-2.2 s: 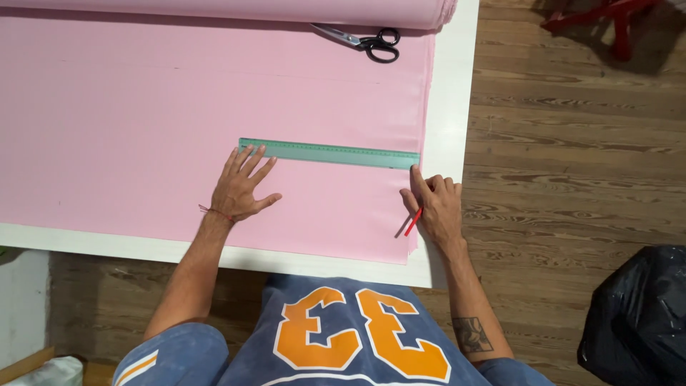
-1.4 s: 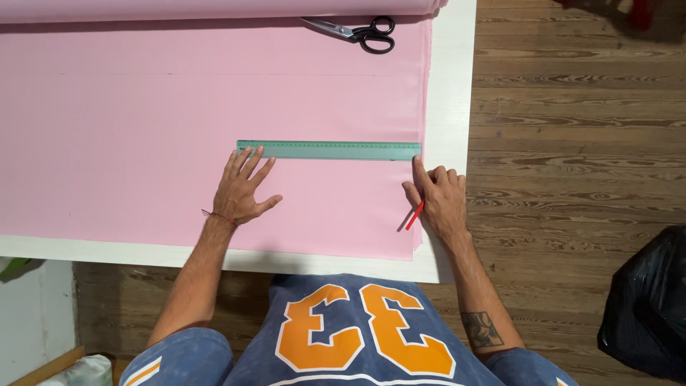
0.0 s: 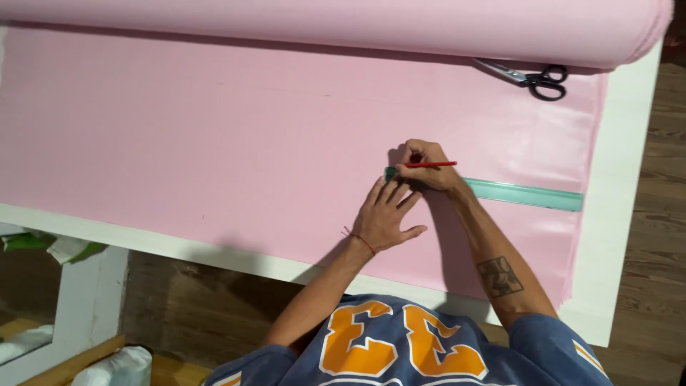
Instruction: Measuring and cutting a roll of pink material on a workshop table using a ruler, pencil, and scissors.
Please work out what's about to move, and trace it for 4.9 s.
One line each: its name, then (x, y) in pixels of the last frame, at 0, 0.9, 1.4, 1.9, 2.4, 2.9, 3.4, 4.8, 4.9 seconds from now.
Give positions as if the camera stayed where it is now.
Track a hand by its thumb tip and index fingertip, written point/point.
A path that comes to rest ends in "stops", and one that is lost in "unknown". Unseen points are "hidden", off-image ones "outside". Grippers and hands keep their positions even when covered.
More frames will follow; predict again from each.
red pencil: (429, 164) (430, 163) (430, 160) (452, 140) (451, 141) (450, 141) (424, 156) stops
right hand: (396, 170)/(404, 166) (395, 166)/(402, 164) (397, 165)/(403, 161) (416, 138)/(427, 137) (417, 139)/(427, 139) (416, 139)/(426, 139) (389, 163)/(396, 157) stops

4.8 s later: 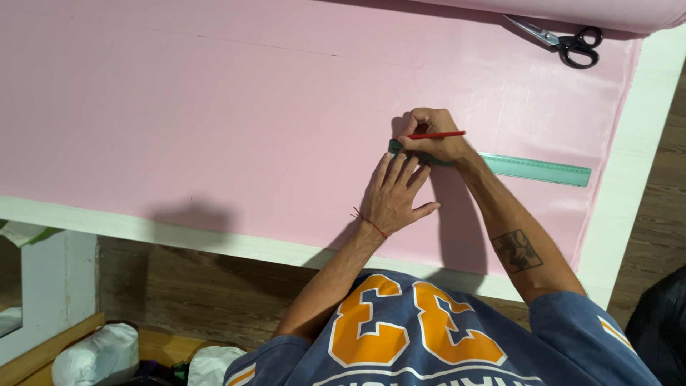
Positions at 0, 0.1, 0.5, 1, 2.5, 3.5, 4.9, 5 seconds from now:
green transparent plastic ruler: (490, 164) (491, 164) (489, 165) (452, 169) (336, 151) (348, 152) (402, 149) (403, 149)
red pencil: (434, 135) (436, 132) (435, 132) (532, 177) (418, 209) (429, 215) (356, 125) (355, 124)
left hand: (440, 202)/(428, 166) (440, 203)/(428, 167) (439, 204)/(427, 167) (404, 211)/(393, 172) (289, 194)/(276, 151) (294, 196)/(285, 153) (346, 195)/(343, 159) (347, 195)/(343, 159)
right hand: (401, 141)/(407, 137) (399, 138)/(406, 134) (400, 142)/(407, 137) (508, 155)/(501, 142) (426, 187)/(421, 170) (432, 188)/(433, 174) (322, 129)/(332, 126) (320, 128)/(330, 124)

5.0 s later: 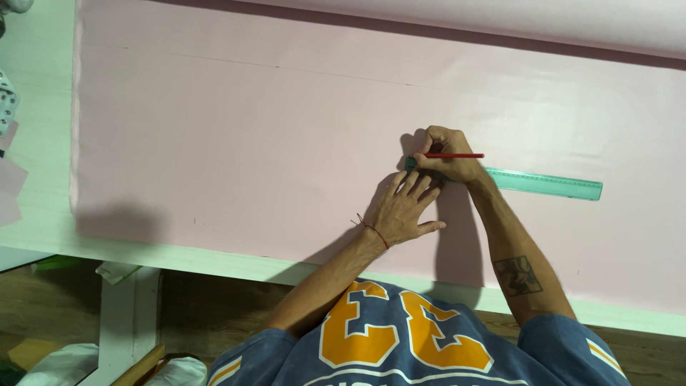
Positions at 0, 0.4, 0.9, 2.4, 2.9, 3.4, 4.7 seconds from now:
green transparent plastic ruler: (504, 179) (501, 179) (495, 179) (494, 178) (493, 175) (492, 177) (364, 185)
red pencil: (451, 155) (448, 154) (467, 135) (438, 152) (436, 150) (436, 148) (435, 245)
left hand: (443, 225)/(434, 189) (442, 225)/(433, 188) (441, 221)/(435, 180) (441, 218)/(429, 186) (441, 215)/(428, 184) (440, 218)/(429, 185) (310, 230)/(304, 189)
right hand: (413, 159)/(423, 156) (412, 159)/(421, 155) (426, 134)/(439, 133) (403, 157)/(411, 153) (404, 159)/(410, 155) (403, 159)/(409, 154) (448, 219)/(436, 201)

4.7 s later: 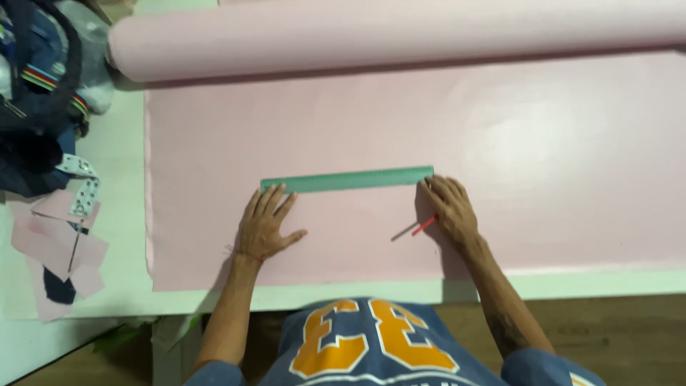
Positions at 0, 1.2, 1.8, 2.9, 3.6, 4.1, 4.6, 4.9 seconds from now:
green transparent plastic ruler: (348, 180) (358, 174) (377, 160) (372, 156) (366, 157) stops
red pencil: (427, 224) (438, 217) (321, 145) (323, 146) (333, 121) (341, 121) stops
left hand: (307, 231)/(295, 194) (316, 227)/(303, 189) (331, 216)/(319, 183) (335, 214)/(324, 177) (332, 211)/(321, 173) stops
right hand: (433, 197)/(419, 183) (443, 188)/(429, 176) (295, 160)/(300, 153) (296, 159)/(304, 153) (307, 129)/(316, 127) (315, 128)/(323, 126) stops

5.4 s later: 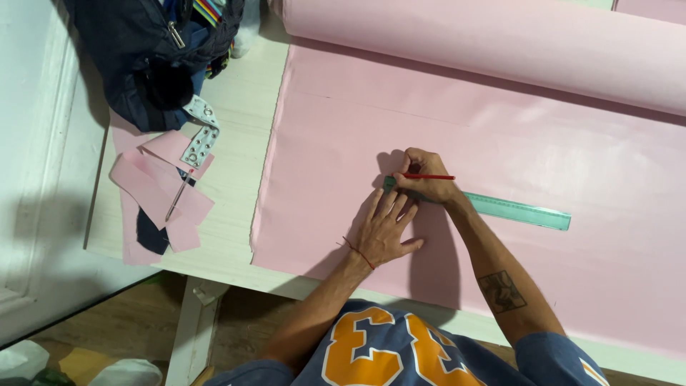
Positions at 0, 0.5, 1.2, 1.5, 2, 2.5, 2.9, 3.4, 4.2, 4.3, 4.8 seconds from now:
green transparent plastic ruler: (477, 204) (478, 203) (476, 202) (477, 202) (477, 208) (485, 192) (473, 198) (474, 225) (603, 309) (614, 305) (624, 299)
red pencil: (426, 177) (427, 176) (426, 175) (426, 174) (463, 175) (505, 203) (480, 205) (516, 296) outside outside (622, 381)
left hand: (425, 243)/(415, 206) (426, 241)/(416, 206) (420, 240)/(414, 205) (421, 242)/(416, 206) (424, 244)/(413, 210) (430, 223)/(426, 193) (448, 217)/(440, 204) (485, 262)/(485, 259) (602, 309)/(598, 260) (616, 308)/(616, 276) (631, 324)/(622, 270)
right hand: (394, 178)/(401, 174) (396, 178)/(404, 175) (393, 179)/(402, 175) (394, 179)/(403, 175) (429, 163)/(427, 156) (495, 210)/(498, 187) (489, 214)/(492, 199) (493, 292)/(493, 283) outside/(592, 366) (585, 381)/(604, 358) (617, 385)/(614, 370)

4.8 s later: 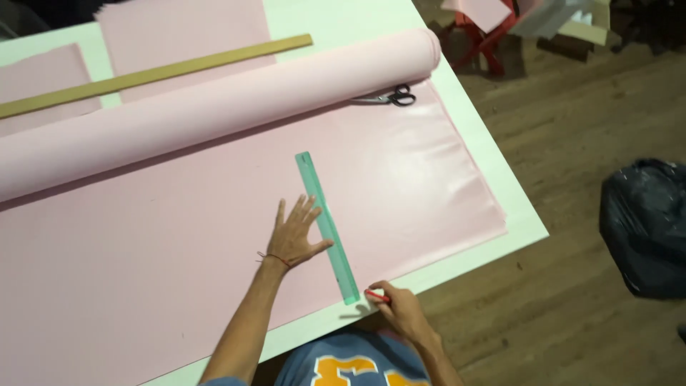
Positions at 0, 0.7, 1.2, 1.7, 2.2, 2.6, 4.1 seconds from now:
green transparent plastic ruler: (327, 227) (325, 228) (340, 228) (340, 217) (339, 211) stops
red pencil: (378, 297) (415, 266) (431, 265) (426, 255) (426, 253) (426, 250) (436, 252)
left hand: (335, 244)/(320, 207) (334, 251)/(316, 207) (343, 242)/(326, 193) (343, 232)/(326, 184) (344, 228)/(329, 181) stops
right hand: (373, 303)/(371, 291) (413, 250)/(417, 248) (425, 256)/(428, 250) (426, 240)/(428, 239) (426, 238)/(428, 236) (424, 236)/(428, 231) (433, 233)/(431, 231)

